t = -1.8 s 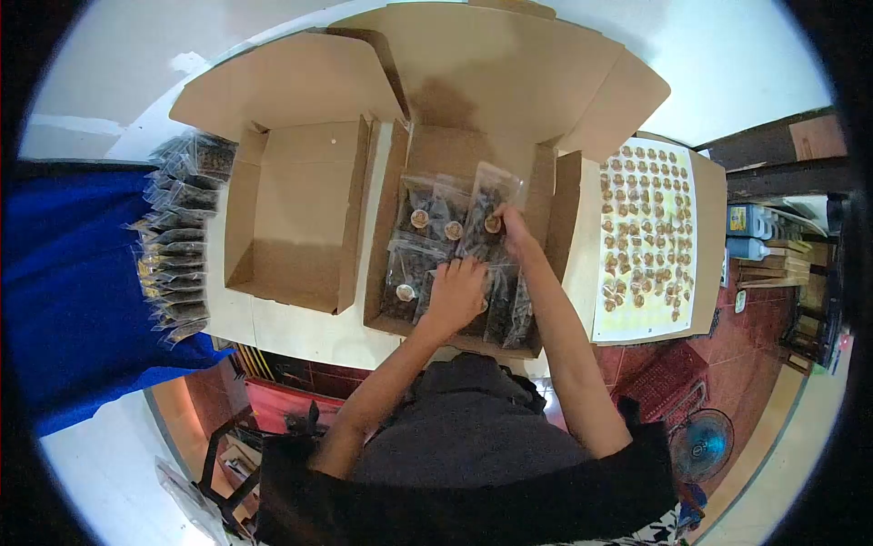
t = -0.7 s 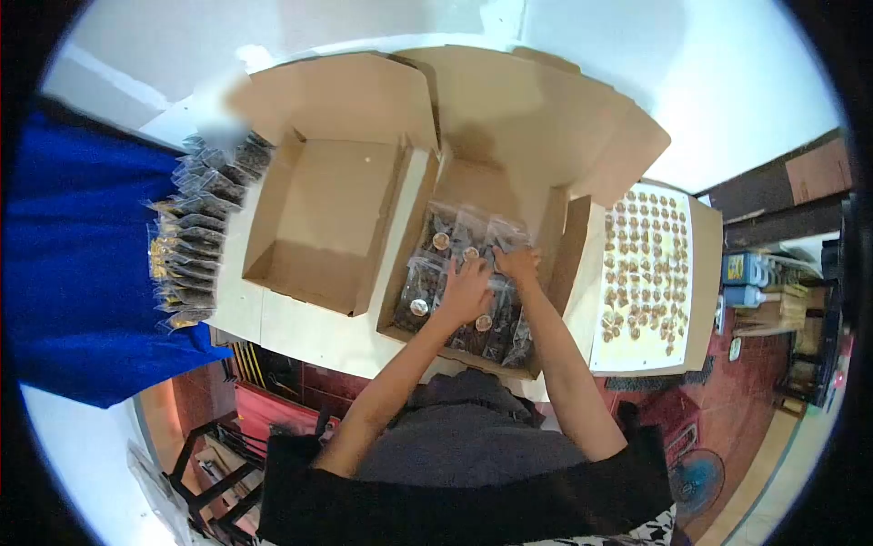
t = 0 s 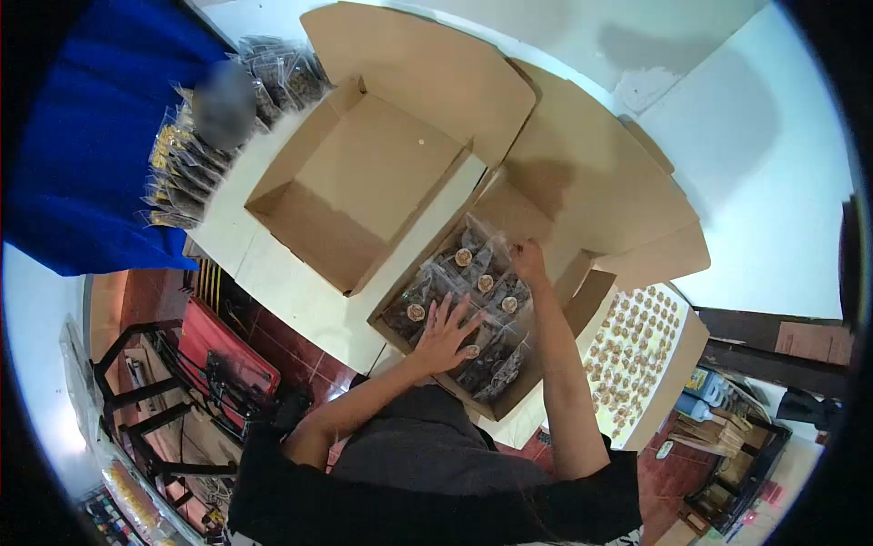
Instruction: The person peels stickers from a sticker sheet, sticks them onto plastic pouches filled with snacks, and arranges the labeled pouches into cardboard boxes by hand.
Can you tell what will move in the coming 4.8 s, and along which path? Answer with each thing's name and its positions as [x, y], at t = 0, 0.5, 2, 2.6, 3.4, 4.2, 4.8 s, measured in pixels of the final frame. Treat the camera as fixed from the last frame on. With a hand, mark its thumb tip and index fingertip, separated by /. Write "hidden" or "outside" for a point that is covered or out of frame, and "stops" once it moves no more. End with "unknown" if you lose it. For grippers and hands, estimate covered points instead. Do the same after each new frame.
clear pouch of dark snacks: hidden hidden hidden hidden [190, 150] [205, 115] [197, 114]
left hand: [472, 350]/[483, 313] [468, 349]/[482, 314] [402, 354]/[387, 310] [395, 361]/[377, 322] [273, 329]/[263, 320] [234, 238]/[222, 219] [236, 239]/[224, 219]
right hand: [510, 247]/[512, 242] [527, 248]/[532, 245] [521, 386]/[552, 372] [536, 392]/[566, 387] [330, 333]/[325, 311] [256, 123]/[257, 112] [243, 112]/[248, 114]

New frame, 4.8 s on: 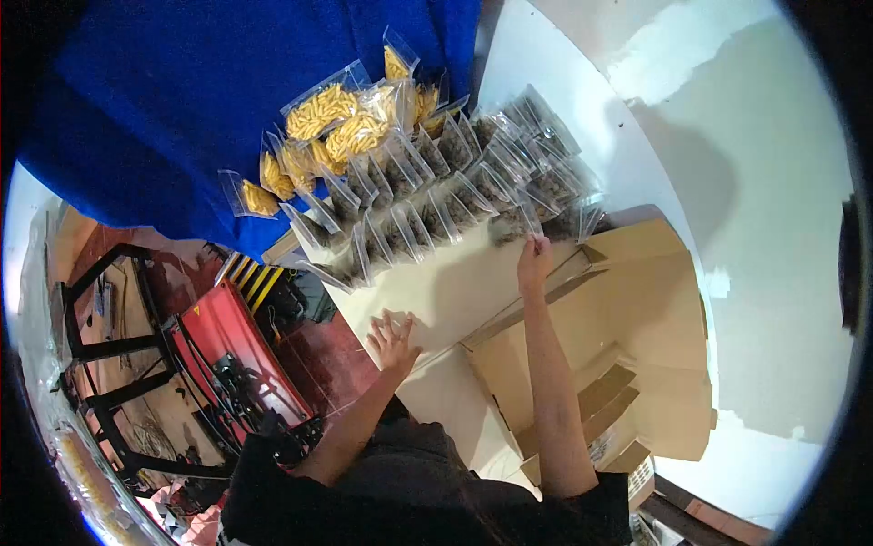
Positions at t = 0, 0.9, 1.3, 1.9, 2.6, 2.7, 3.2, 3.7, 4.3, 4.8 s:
clear pouch of dark snacks: [516, 221] [587, 518] outside outside outside outside outside [601, 545] outside outside
left hand: [419, 351]/[410, 317] [537, 484]/[540, 443] outside/[555, 538] outside outside/[570, 538] [577, 545]/[572, 534] [579, 541]/[572, 532] [581, 542]/[575, 532] outside/[584, 539] outside/[589, 541]
right hand: [529, 235]/[529, 238] [591, 471]/[586, 464] outside/[580, 539] outside outside/[582, 544] [584, 544]/[583, 540] [583, 536]/[581, 540] [580, 534]/[579, 536] [578, 541]/[575, 541] outside

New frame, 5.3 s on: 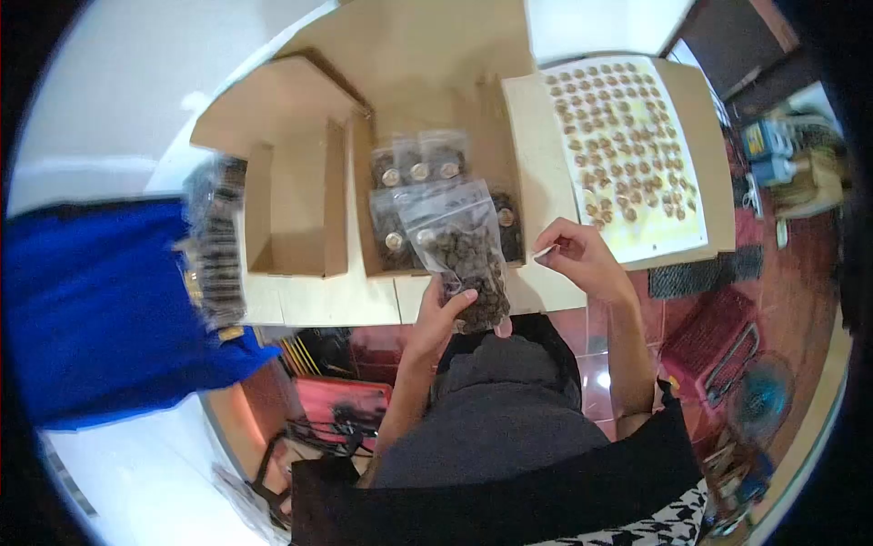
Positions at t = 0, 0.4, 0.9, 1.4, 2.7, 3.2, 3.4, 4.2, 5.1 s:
clear pouch of dark snacks: [461, 255] [381, 271] [369, 250] [363, 239] [463, 100] [463, 117] [468, 125] [465, 146] [458, 154]
round gold sticker: [544, 251] [398, 306] [370, 272] [376, 254] hidden hidden hidden hidden [465, 162]
left hand: [474, 290]/[465, 265] [389, 302]/[384, 275] [355, 269]/[369, 246] [367, 260]/[373, 238] [462, 133]/[454, 115] [469, 183]/[465, 179] [466, 185]/[465, 177] [454, 184]/[454, 170] [373, 276]/[357, 250]
right hand: [540, 258]/[543, 252] [399, 299]/[393, 292] [373, 265]/[382, 252] [371, 252]/[386, 234] [451, 100]/[484, 90] [448, 116]/[489, 107] [451, 126]/[491, 118] [444, 156]/[482, 142] [509, 247]/[525, 232]

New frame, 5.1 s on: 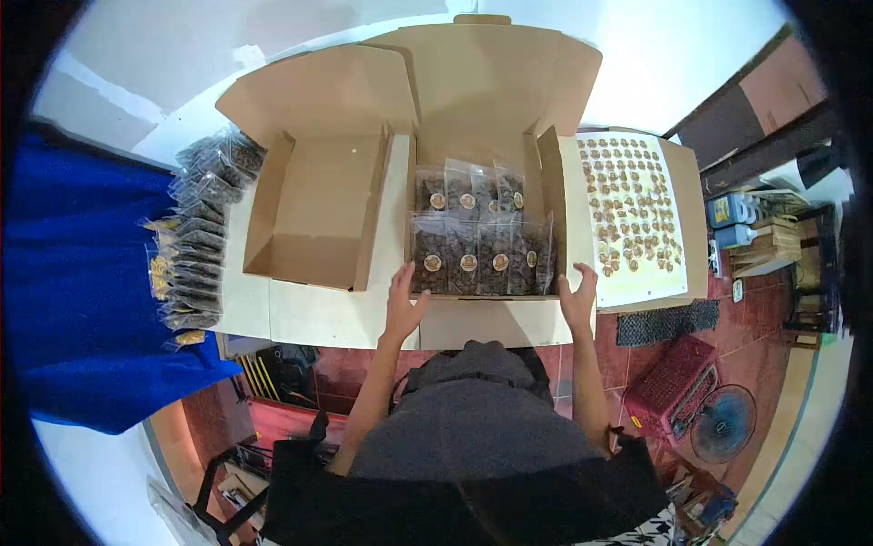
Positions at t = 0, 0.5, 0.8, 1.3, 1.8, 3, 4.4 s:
clear pouch of dark snacks: hidden hidden hidden [216, 191] [216, 191] [214, 227] [396, 348]
left hand: [426, 292]/[413, 263] [396, 321]/[374, 296] [380, 364]/[354, 348] [330, 372]/[308, 361] [236, 293]/[227, 282] [232, 278]/[210, 262] [363, 366]/[373, 338]
right hand: [563, 277]/[577, 266] [527, 284]/[545, 265] [524, 288]/[542, 265] [389, 292]/[389, 259] [253, 268]/[253, 244] [203, 228]/[199, 217] [355, 418]/[390, 393]

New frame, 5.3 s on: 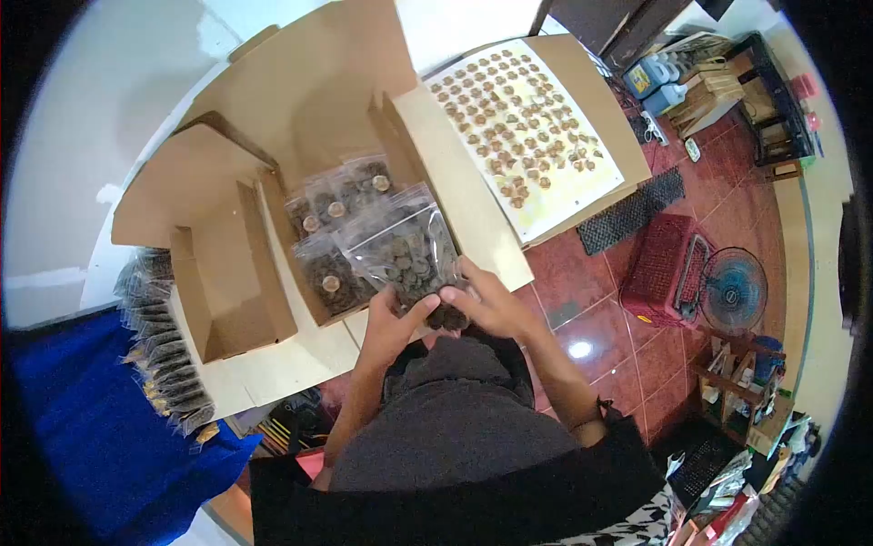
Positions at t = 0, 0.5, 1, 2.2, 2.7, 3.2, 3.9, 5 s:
clear pouch of dark snacks: [409, 259] [414, 213] [425, 189] [368, 290] [331, 308] [285, 235] [341, 138] [401, 171]
round gold sticker: hidden [591, 163] [576, 160] [366, 328] [334, 336] [311, 256] [357, 139] [413, 174]
left hand: [432, 296]/[423, 281] [448, 222]/[431, 220] [472, 195]/[449, 196] [352, 330]/[355, 300] [323, 338]/[328, 316] [294, 269]/[290, 256] [356, 139]/[334, 148] [409, 177]/[383, 169]
right hand: [447, 291]/[451, 276] [589, 168]/[594, 169] [580, 170]/[580, 161] [379, 325]/[384, 326] [337, 341]/[342, 343] [377, 298]/[393, 282] [391, 203]/[392, 191] [408, 206]/[412, 199]

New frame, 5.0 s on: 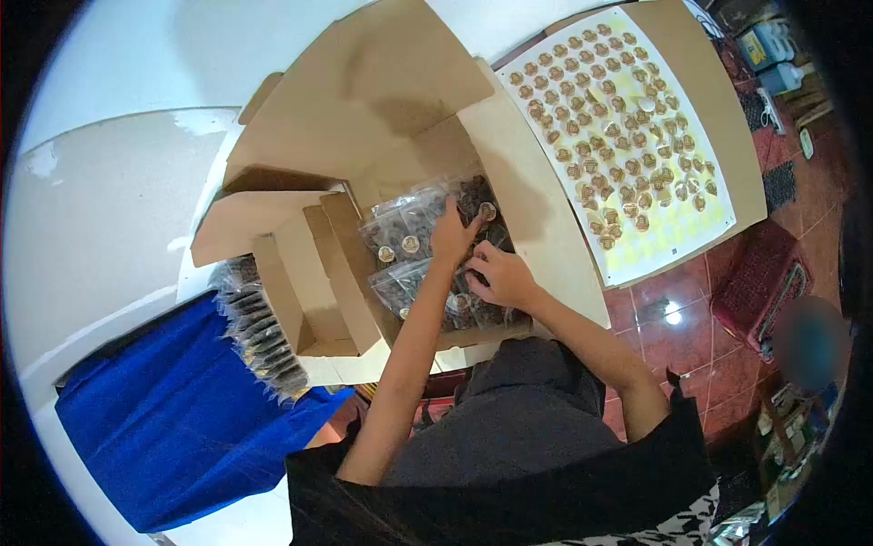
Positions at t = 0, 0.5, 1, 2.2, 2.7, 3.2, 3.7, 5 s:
left hand: [482, 219]/[453, 205] [371, 243]/[356, 244] [388, 249]/[362, 250] [384, 232]/[373, 225] [407, 213]/[389, 198] [395, 228]/[383, 210] [434, 248]/[389, 205] [383, 335]/[374, 323]
right hand: [472, 279]/[477, 268] [474, 272]/[468, 261] [475, 272]/[470, 263] [474, 272]/[468, 262] [474, 271]/[468, 261] [473, 271]/[467, 261] [471, 270]/[463, 262] [513, 304]/[520, 279]

